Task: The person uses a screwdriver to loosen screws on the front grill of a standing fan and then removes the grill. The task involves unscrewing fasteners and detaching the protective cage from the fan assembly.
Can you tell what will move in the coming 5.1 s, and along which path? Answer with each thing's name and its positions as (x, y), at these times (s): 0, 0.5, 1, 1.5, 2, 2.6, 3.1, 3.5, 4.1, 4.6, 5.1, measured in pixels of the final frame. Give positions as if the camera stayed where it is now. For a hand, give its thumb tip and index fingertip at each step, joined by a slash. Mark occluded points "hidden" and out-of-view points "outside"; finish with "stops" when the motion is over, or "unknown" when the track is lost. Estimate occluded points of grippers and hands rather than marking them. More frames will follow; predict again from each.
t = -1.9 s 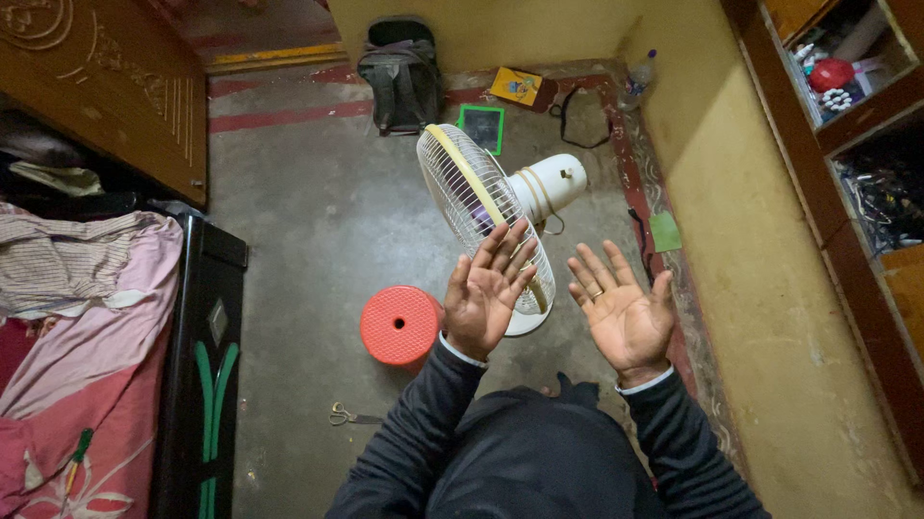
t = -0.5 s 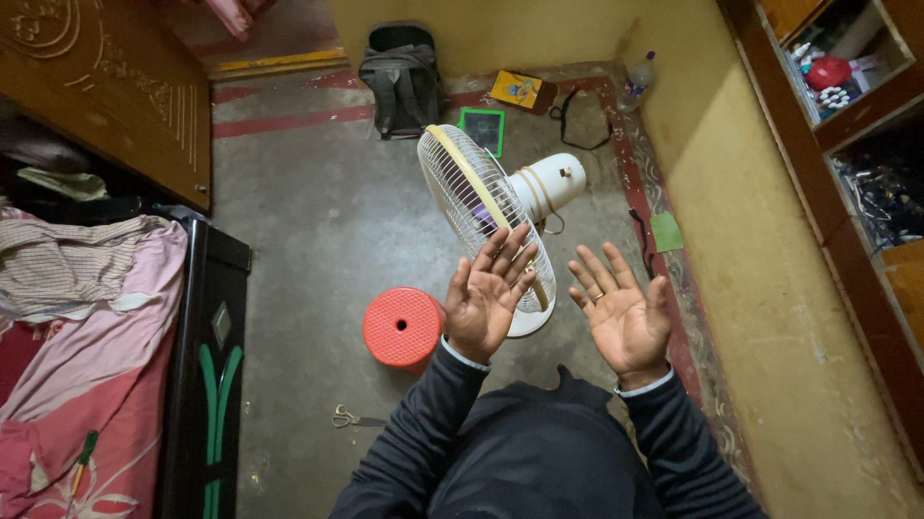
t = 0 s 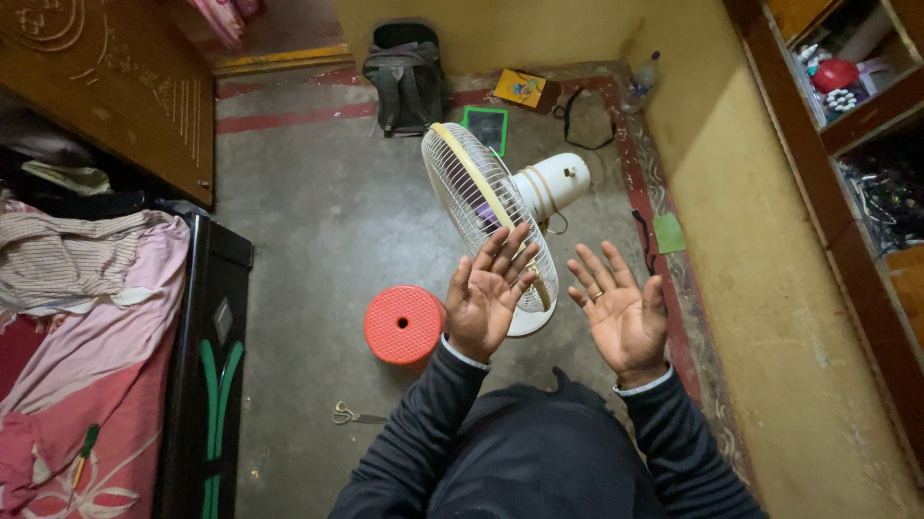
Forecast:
left hand: (462, 256)/(505, 228) (481, 259)/(518, 233) (493, 269)/(519, 235) (550, 298)/(528, 247) (559, 308)/(529, 249) stops
right hand: (662, 277)/(601, 243) (625, 287)/(592, 246) (609, 294)/(594, 248) (546, 319)/(578, 258) stops

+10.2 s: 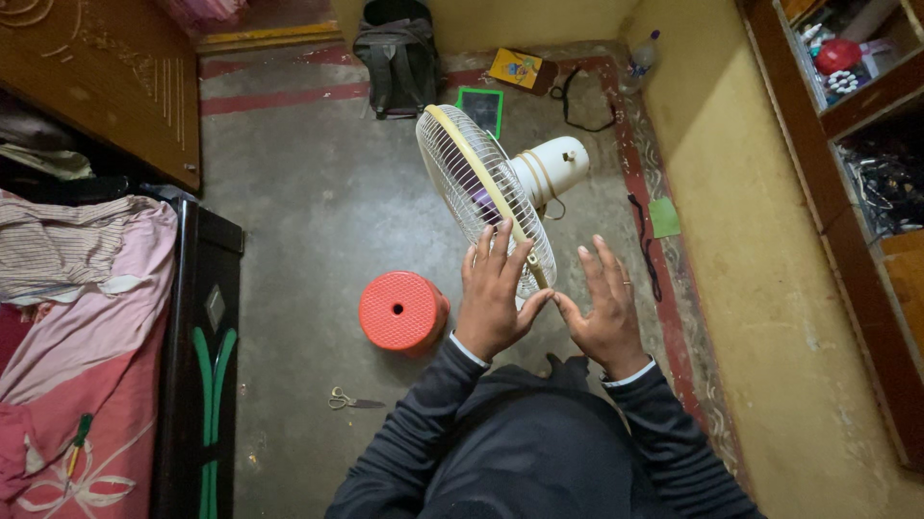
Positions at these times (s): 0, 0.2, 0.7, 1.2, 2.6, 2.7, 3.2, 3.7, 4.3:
left hand: (549, 294)/(527, 240) (548, 294)/(530, 241) (548, 295)/(529, 242) (549, 296)/(531, 240) (552, 296)/(519, 242) (555, 295)/(520, 242) (563, 307)/(520, 263) (547, 304)/(503, 262) (458, 328)/(431, 281)
right hand: (556, 299)/(584, 249) (555, 300)/(582, 249) (555, 301)/(579, 251) (553, 299)/(577, 250) (547, 299)/(581, 245) (547, 298)/(575, 245) (540, 301)/(553, 246) (529, 302)/(549, 241) (468, 297)/(500, 243)

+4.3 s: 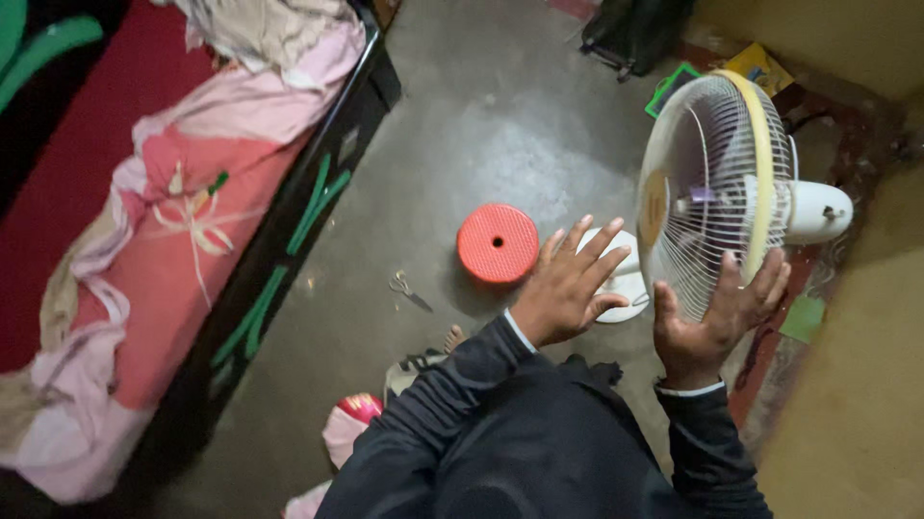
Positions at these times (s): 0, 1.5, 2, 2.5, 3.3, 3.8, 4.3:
screwdriver with green handle and yellow shaft: (208, 193) (182, 139) (356, 211) (605, 356) (737, 377) (786, 368) (789, 363)
left hand: (627, 301)/(626, 245) (197, 148)/(182, 142) (382, 243)/(397, 236) (577, 308)/(595, 309) (750, 304)/(782, 278) (752, 292)/(774, 273) (755, 289)/(781, 271)
right hand: (655, 279)/(729, 245) (388, 260)/(406, 239) (402, 269)/(427, 246) (585, 403)/(587, 382) (682, 380)/(679, 369) (708, 371)/(705, 362) (699, 360)/(714, 352)

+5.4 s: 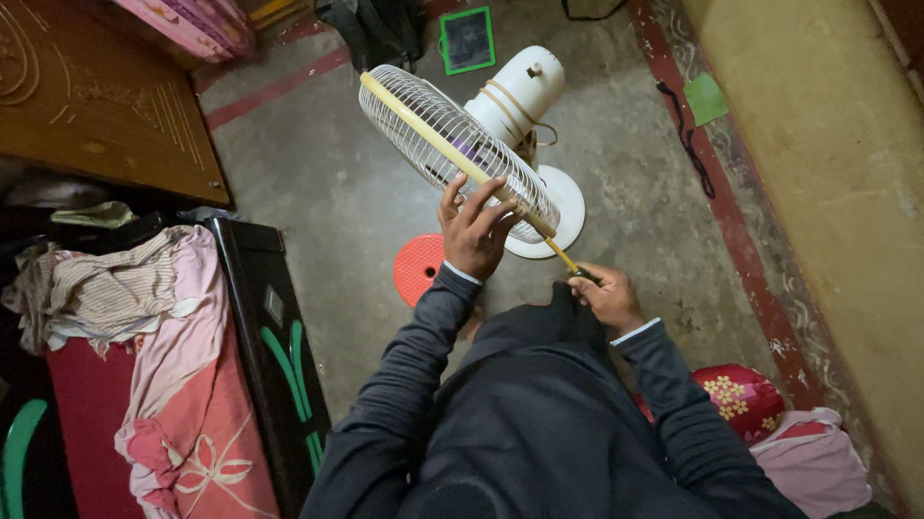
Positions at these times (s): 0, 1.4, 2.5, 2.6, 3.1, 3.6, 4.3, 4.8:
screwdriver with green handle and yellow shaft: (569, 264) (576, 262) (591, 224) (597, 224) (558, 279) (531, 266) (496, 249) (475, 247)
left hand: (516, 216)/(512, 202) (518, 218)/(513, 204) (422, 116)/(395, 76) (424, 123)/(396, 85) (540, 255)/(560, 227) (514, 215)/(532, 217) (432, 188)/(456, 202) (388, 169)/(419, 186)
right hand: (574, 279)/(569, 268) (573, 272)/(580, 256) (570, 240)/(580, 216) (582, 243)/(588, 219) (564, 299)/(545, 280) (528, 290)/(535, 252) (500, 279)/(492, 258) (485, 267)/(477, 238)

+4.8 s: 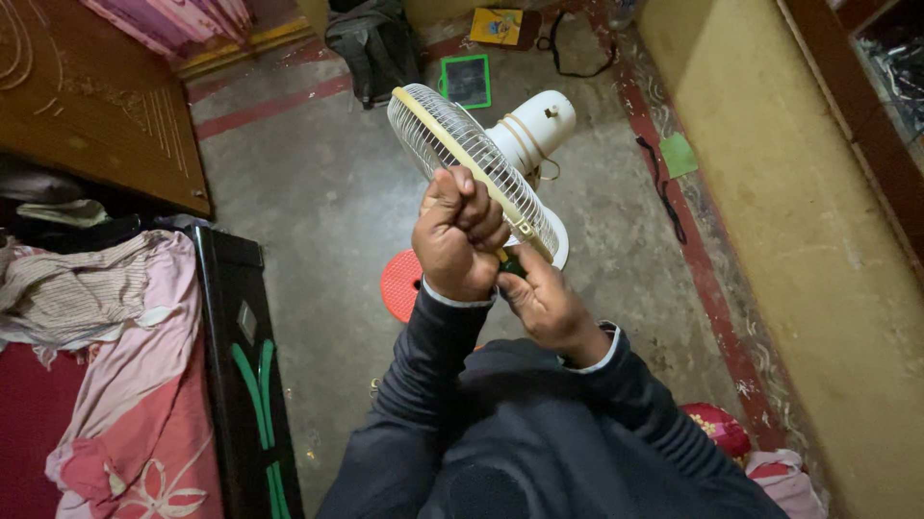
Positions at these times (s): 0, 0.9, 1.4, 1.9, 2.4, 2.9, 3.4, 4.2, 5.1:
screwdriver with green handle and yellow shaft: (501, 254) (554, 275) (557, 291) (563, 296) (571, 302) (574, 312) (559, 273) stops
left hand: (436, 171)/(463, 189) (520, 283)/(554, 264) (540, 304)/(550, 287) (522, 299)/(525, 279) (542, 306)/(541, 290) (551, 314)/(562, 294) (512, 219)/(515, 203) (513, 221)/(520, 204) (517, 223)/(525, 202)
right hand: (504, 275)/(497, 248) (571, 296)/(573, 266) (568, 310)/(579, 285) (581, 322)/(599, 294) (580, 325)/(598, 299) (581, 331)/(586, 309) (566, 292)/(565, 276) (561, 285)/(554, 276) (560, 290)/(559, 281)

